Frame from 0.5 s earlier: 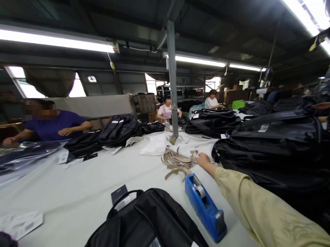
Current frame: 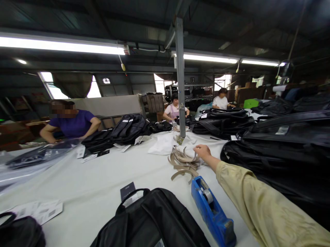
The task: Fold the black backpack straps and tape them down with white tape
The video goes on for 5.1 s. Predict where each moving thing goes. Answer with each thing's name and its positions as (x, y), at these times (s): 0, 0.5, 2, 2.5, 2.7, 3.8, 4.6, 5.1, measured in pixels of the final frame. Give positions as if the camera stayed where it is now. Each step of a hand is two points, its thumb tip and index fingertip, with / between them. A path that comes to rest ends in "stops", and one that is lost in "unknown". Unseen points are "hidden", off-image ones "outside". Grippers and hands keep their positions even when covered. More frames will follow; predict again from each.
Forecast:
white paper strip: (196, 154) outside hidden hidden hidden outside outside outside
right hand: (194, 148)/(196, 148) outside unknown

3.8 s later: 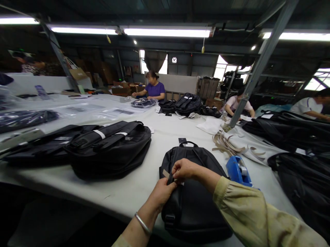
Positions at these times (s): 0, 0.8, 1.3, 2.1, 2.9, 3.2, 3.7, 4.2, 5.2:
black backpack: (195, 196) (194, 196) (193, 198) (195, 188) (193, 190) (192, 190) (193, 188) (193, 186) (194, 197)
white paper strip: (168, 175) (172, 182) (176, 184) (171, 181) (170, 182) (167, 181) (167, 181) (168, 181) (175, 184)
piece of clear tape: hidden hidden hidden hidden hidden hidden (251, 179) (252, 190) (177, 183)
left hand: (180, 184)/(179, 183) (177, 183)/(174, 188) (174, 180)/(175, 184) (175, 178)/(175, 183) (177, 181)/(175, 184) (174, 181)/(173, 183) unknown
right hand: (175, 178)/(174, 174) (169, 181)/(159, 175) (169, 178)/(168, 179) (175, 184)/(174, 181) (186, 194)/(184, 190) (243, 174)/(239, 171) (253, 181)/(254, 184) (255, 198)/(256, 202) (181, 184)/(183, 185)

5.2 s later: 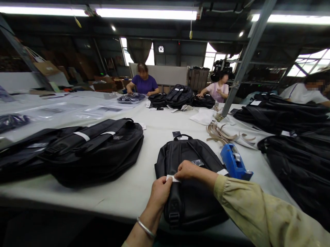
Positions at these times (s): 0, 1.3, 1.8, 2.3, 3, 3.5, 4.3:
black backpack: (192, 189) (188, 184) (188, 183) (187, 182) (185, 182) (184, 178) (185, 177)
white paper strip: (173, 178) (169, 173) (170, 174) (167, 176) (178, 174) stops
right hand: (178, 178)/(181, 179) (178, 169)/(181, 178) (178, 168)/(185, 178) (170, 173)/(173, 179) (201, 169)/(200, 166) (224, 184)/(222, 177) (195, 208)/(191, 198)

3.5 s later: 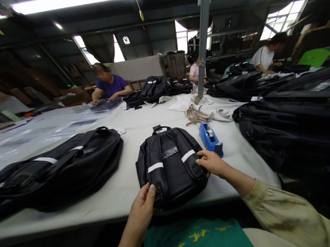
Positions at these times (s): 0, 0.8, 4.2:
black backpack: (172, 167) (173, 165) (67, 171)
left hand: (154, 188)/(154, 184) (158, 197)/(167, 185) unknown
right hand: (197, 163)/(197, 156) (175, 191)/(171, 184) unknown

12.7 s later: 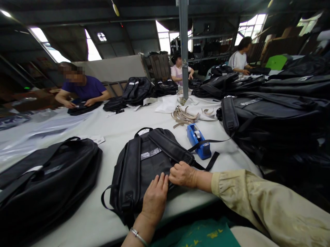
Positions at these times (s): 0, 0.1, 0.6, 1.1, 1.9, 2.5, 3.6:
left hand: (159, 188)/(166, 177) (161, 192)/(168, 177) (171, 194)/(178, 173) (161, 172)/(167, 168) (148, 130)/(157, 131) (147, 133)/(155, 133) (130, 119)/(133, 119)
right hand: (171, 177)/(172, 177) (172, 179)/(171, 177) (189, 161)/(188, 156) (173, 153)/(176, 153) (157, 143)/(160, 148) (157, 148)/(158, 150) (146, 148)/(147, 149)

